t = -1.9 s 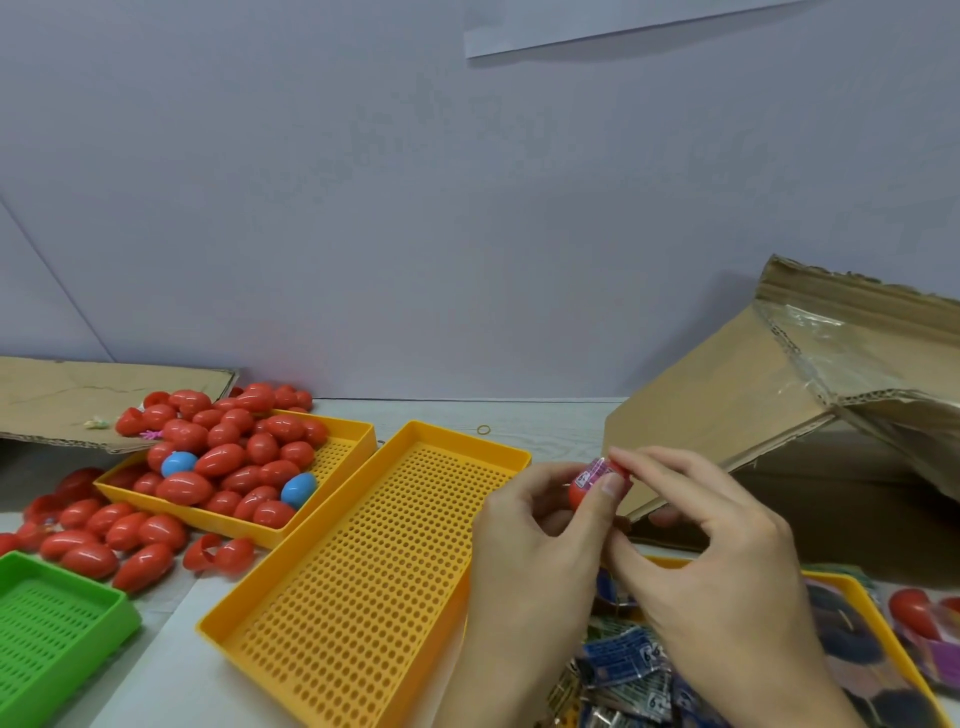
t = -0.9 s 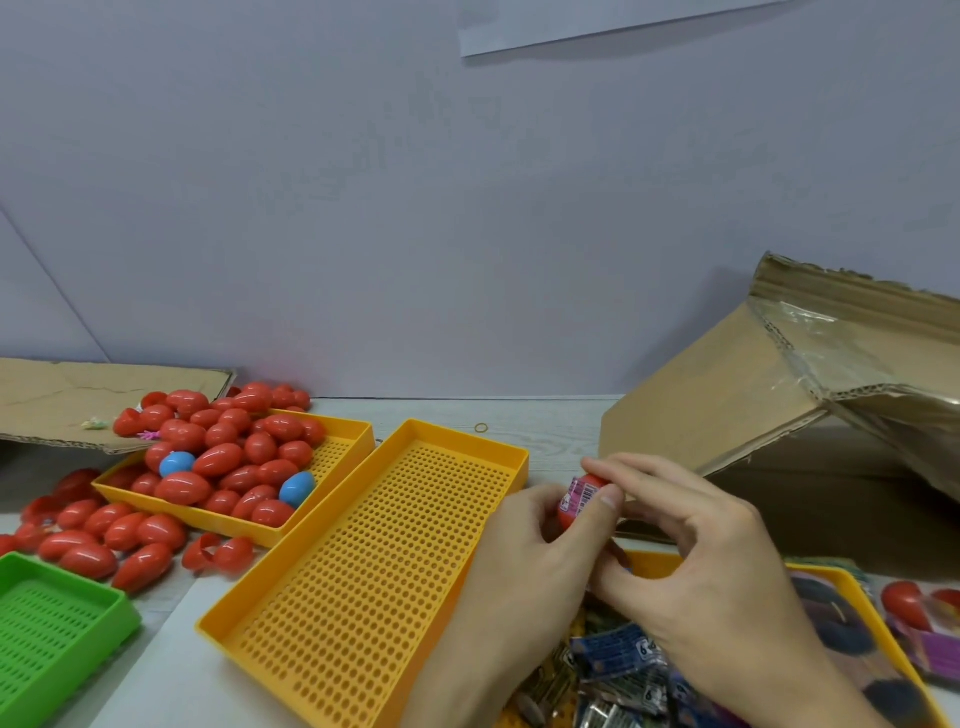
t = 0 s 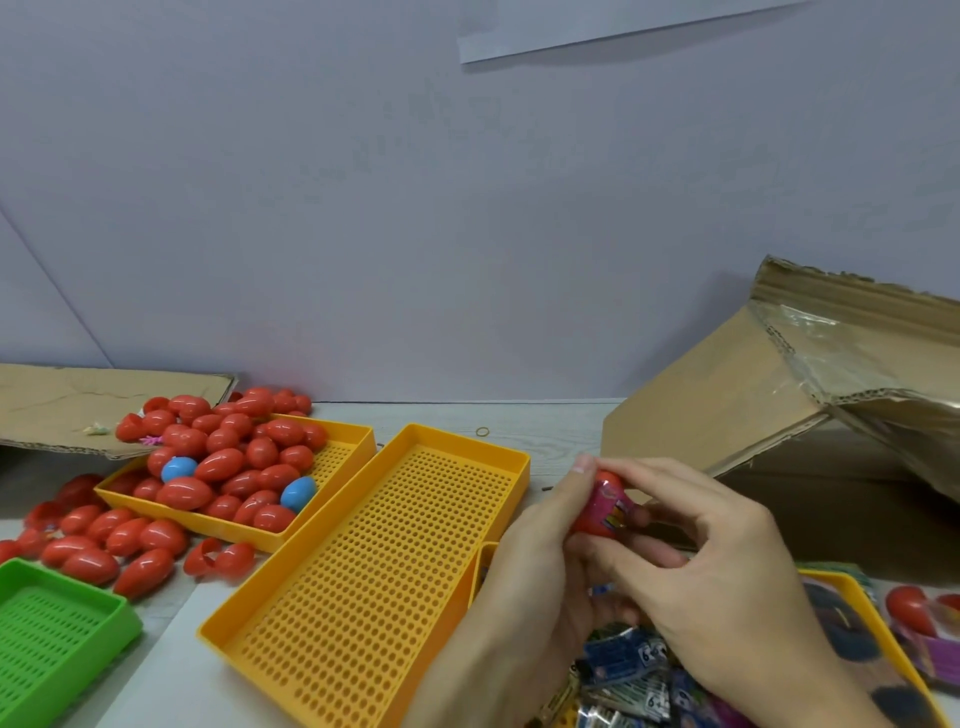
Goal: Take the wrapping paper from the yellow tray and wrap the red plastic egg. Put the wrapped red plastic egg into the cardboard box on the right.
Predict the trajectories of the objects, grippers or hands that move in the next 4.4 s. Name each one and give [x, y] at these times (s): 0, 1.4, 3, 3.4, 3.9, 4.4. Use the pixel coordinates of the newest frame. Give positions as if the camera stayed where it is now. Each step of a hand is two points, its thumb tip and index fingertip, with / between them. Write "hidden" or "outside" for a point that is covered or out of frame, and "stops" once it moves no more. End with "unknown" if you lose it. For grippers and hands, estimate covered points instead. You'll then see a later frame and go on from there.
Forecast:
left hand: [605, 458]/[666, 531] [564, 461]/[641, 526] [680, 329]/[661, 323] [329, 427]/[329, 413] [304, 417]/[289, 403] [517, 393]/[491, 356]
right hand: [571, 560]/[575, 479] [561, 547]/[569, 473] [637, 490]/[622, 486] [621, 502]/[587, 478] [623, 512]/[590, 488] [627, 505]/[598, 506]

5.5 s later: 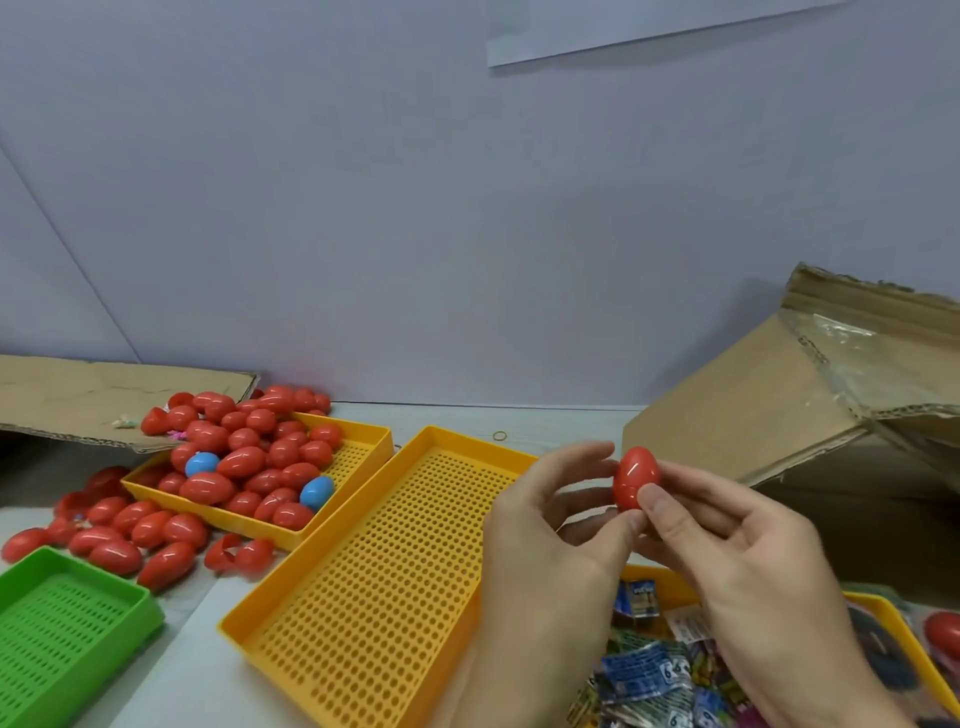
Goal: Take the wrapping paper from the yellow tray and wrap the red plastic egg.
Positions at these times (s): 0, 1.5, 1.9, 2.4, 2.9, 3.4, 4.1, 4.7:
red plastic egg: [636, 479] [642, 473] [607, 486] [584, 491] [559, 485] [534, 474] stops
left hand: [649, 515]/[636, 452] [651, 506]/[643, 453] [593, 465]/[606, 455] [565, 471]/[605, 469] [548, 473]/[562, 463] [577, 461]/[532, 438] stops
right hand: [649, 504]/[638, 459] [676, 487]/[644, 450] [611, 539]/[615, 458] [608, 502]/[615, 462] [675, 489]/[645, 472] [614, 588]/[586, 596] [573, 670]/[562, 673] [597, 603]/[592, 603]

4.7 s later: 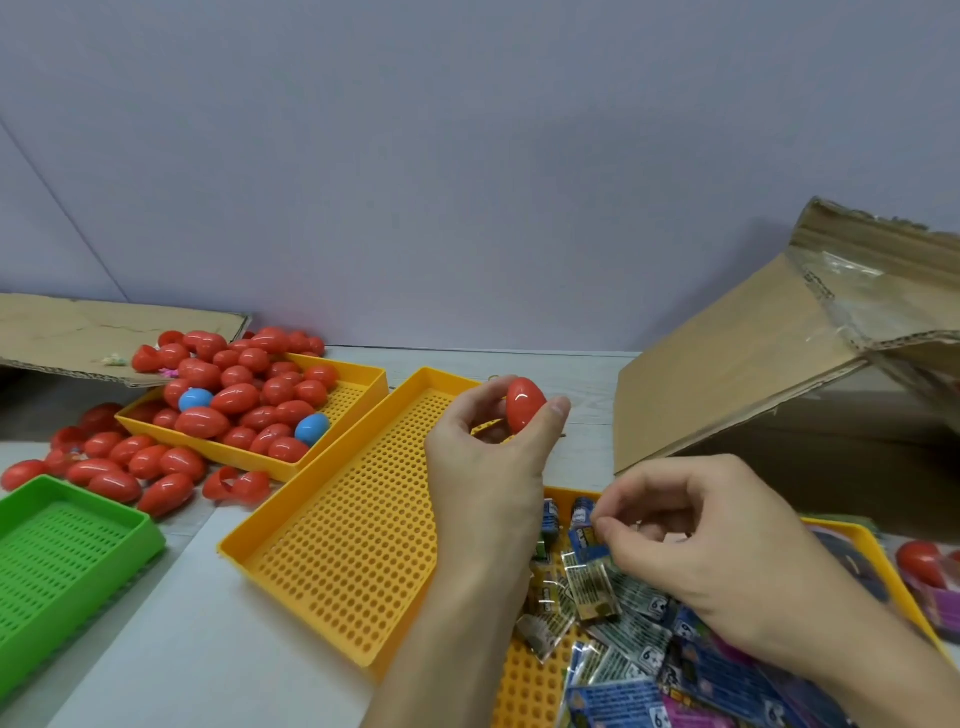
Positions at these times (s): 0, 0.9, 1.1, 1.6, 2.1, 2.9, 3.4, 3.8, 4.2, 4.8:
red plastic egg: [525, 407] [513, 410] [518, 422] [589, 461] [584, 461] [572, 435] [585, 465] [585, 470] [576, 458] [585, 478]
blue printed wrapper sleeve: hidden [601, 498] [609, 475] [651, 430] [652, 429] [633, 436] [649, 452] [641, 442] stops
left hand: [572, 391]/[530, 369] [549, 397]/[520, 383] [554, 433]/[553, 401] [667, 450]/[663, 453] [660, 443]/[657, 431] [626, 428]/[630, 439] [633, 435]/[636, 443] [631, 428]/[637, 440] [627, 428]/[631, 436] [628, 417]/[631, 431]
right hand: [586, 525]/[582, 524] [608, 499]/[592, 457] [616, 482]/[610, 457] [680, 441]/[666, 399] [685, 434]/[681, 389] [650, 459]/[632, 397] [661, 456]/[641, 377] [676, 426]/[628, 448] [644, 434]/[633, 452] [671, 422]/[613, 439]

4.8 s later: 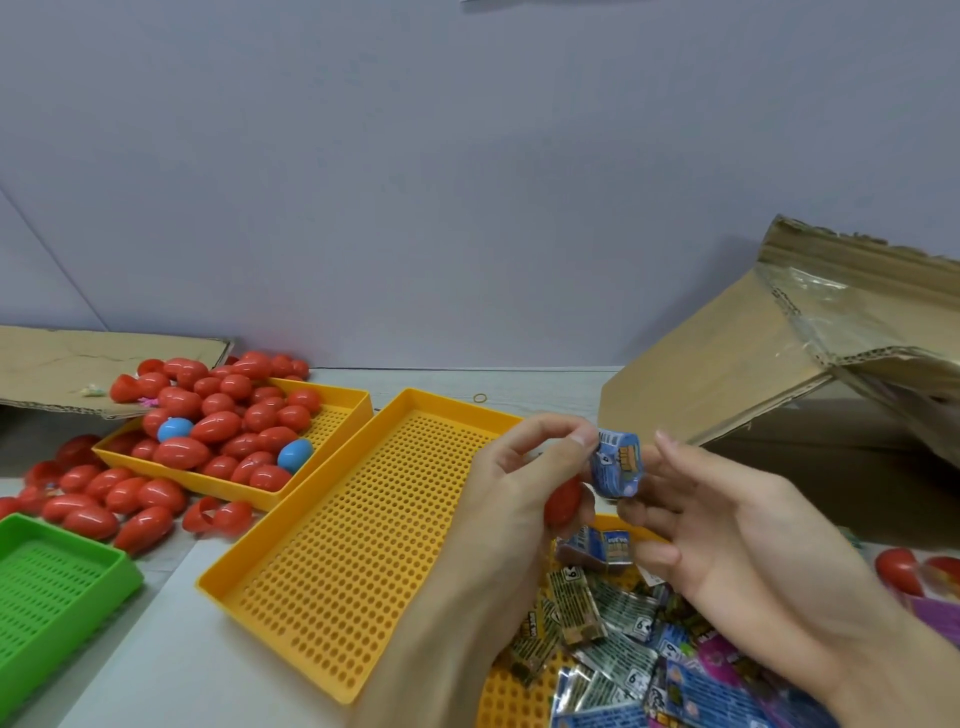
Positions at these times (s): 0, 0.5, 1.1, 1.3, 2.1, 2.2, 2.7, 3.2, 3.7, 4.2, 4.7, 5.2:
red plastic egg: [562, 501] [571, 506] [568, 500] [567, 499] [582, 514] [584, 509] [561, 491] [546, 479] [546, 477] [563, 480] [594, 457] [588, 452]
blue printed wrapper sleeve: [617, 464] [620, 494] [595, 491] [595, 493] [640, 466] [639, 471] [632, 479] [602, 462] [607, 465] [653, 440] [645, 442] [623, 444]
left hand: [603, 438]/[606, 452] [615, 451]/[616, 466] [597, 433]/[615, 447] [598, 431]/[615, 437] [630, 458]/[638, 442] [622, 452]/[635, 444] [611, 461]/[636, 461] [591, 451]/[613, 452] [592, 452]/[613, 452] [619, 446]/[621, 452] [611, 442]/[594, 441] [611, 444]/[607, 439]
right hand: [646, 441]/[591, 459] [644, 460]/[619, 486] [608, 482]/[586, 457] [609, 498]/[594, 466] [664, 453]/[652, 415] [655, 455]/[646, 419] [646, 457]/[630, 429] [626, 467]/[614, 419] [633, 471]/[606, 441] [667, 436]/[663, 414] [654, 430]/[650, 420] [651, 453]/[630, 431]

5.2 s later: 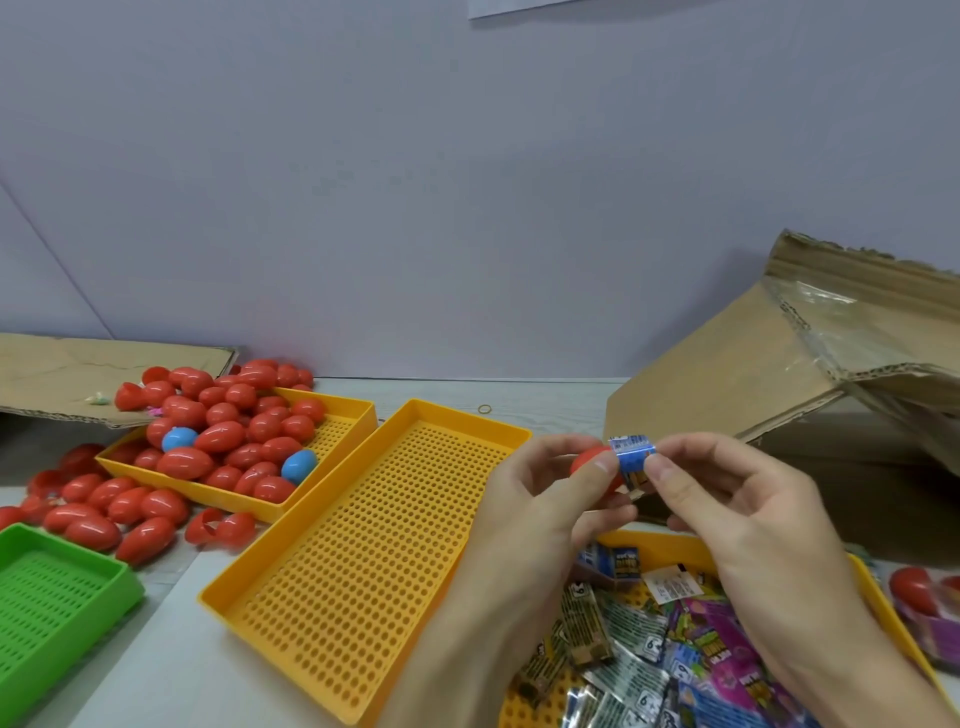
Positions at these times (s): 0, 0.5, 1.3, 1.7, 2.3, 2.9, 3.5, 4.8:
red plastic egg: [597, 467] [602, 468] [625, 478] [619, 482] [617, 473] [606, 460] [617, 467] [606, 470]
blue printed wrapper sleeve: [633, 459] [632, 456] [655, 472] [644, 476] [641, 464] [630, 450] [638, 457] [615, 461]
left hand: [620, 458]/[616, 454] [640, 471]/[609, 449] [657, 507]/[627, 457] [662, 505]/[625, 467] [654, 477]/[661, 448] [634, 457]/[631, 444] [647, 464]/[631, 453] [631, 446]/[629, 443]
right hand: [662, 468]/[640, 446] [659, 466]/[657, 426] [670, 464]/[682, 420] [662, 473]/[667, 425] [652, 468]/[663, 428] [632, 477]/[654, 422] [601, 507]/[626, 415] [597, 511]/[618, 427]

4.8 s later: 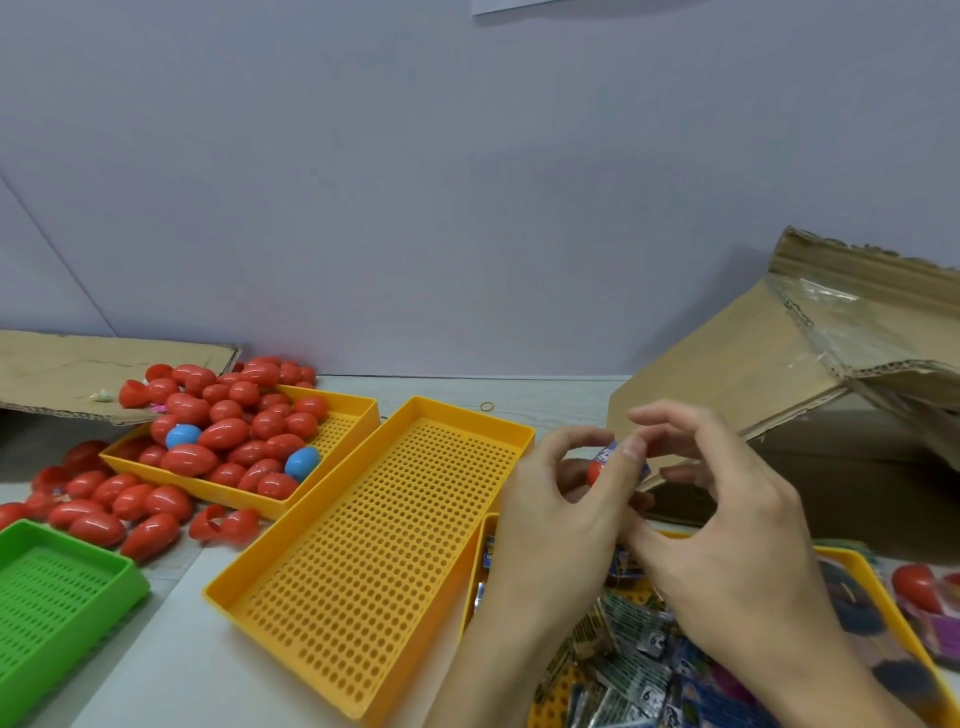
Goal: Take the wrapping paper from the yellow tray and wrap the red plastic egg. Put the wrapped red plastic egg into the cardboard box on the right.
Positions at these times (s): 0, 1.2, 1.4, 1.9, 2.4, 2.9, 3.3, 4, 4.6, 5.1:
red plastic egg: [609, 467] [612, 458] [633, 455] [587, 389] hidden hidden hidden hidden hidden hidden
blue printed wrapper sleeve: [618, 458] [612, 459] [634, 459] [592, 390] hidden hidden hidden hidden hidden hidden
red plastic egg: [312, 408] [312, 408] [312, 408] [312, 408] [312, 408] hidden hidden [599, 352] [633, 450] [623, 449]
left hand: [634, 443]/[632, 440] [584, 434]/[636, 456] [611, 432]/[629, 453] [588, 372]/[586, 382] unknown
right hand: [600, 507]/[621, 424] [601, 502]/[609, 426] [624, 488]/[623, 418] [652, 448]/[635, 408] [670, 458]/[646, 441] [636, 485]/[608, 448] [634, 487]/[606, 455] [640, 467]/[613, 467] [660, 453]/[608, 442] [648, 457]/[590, 436]

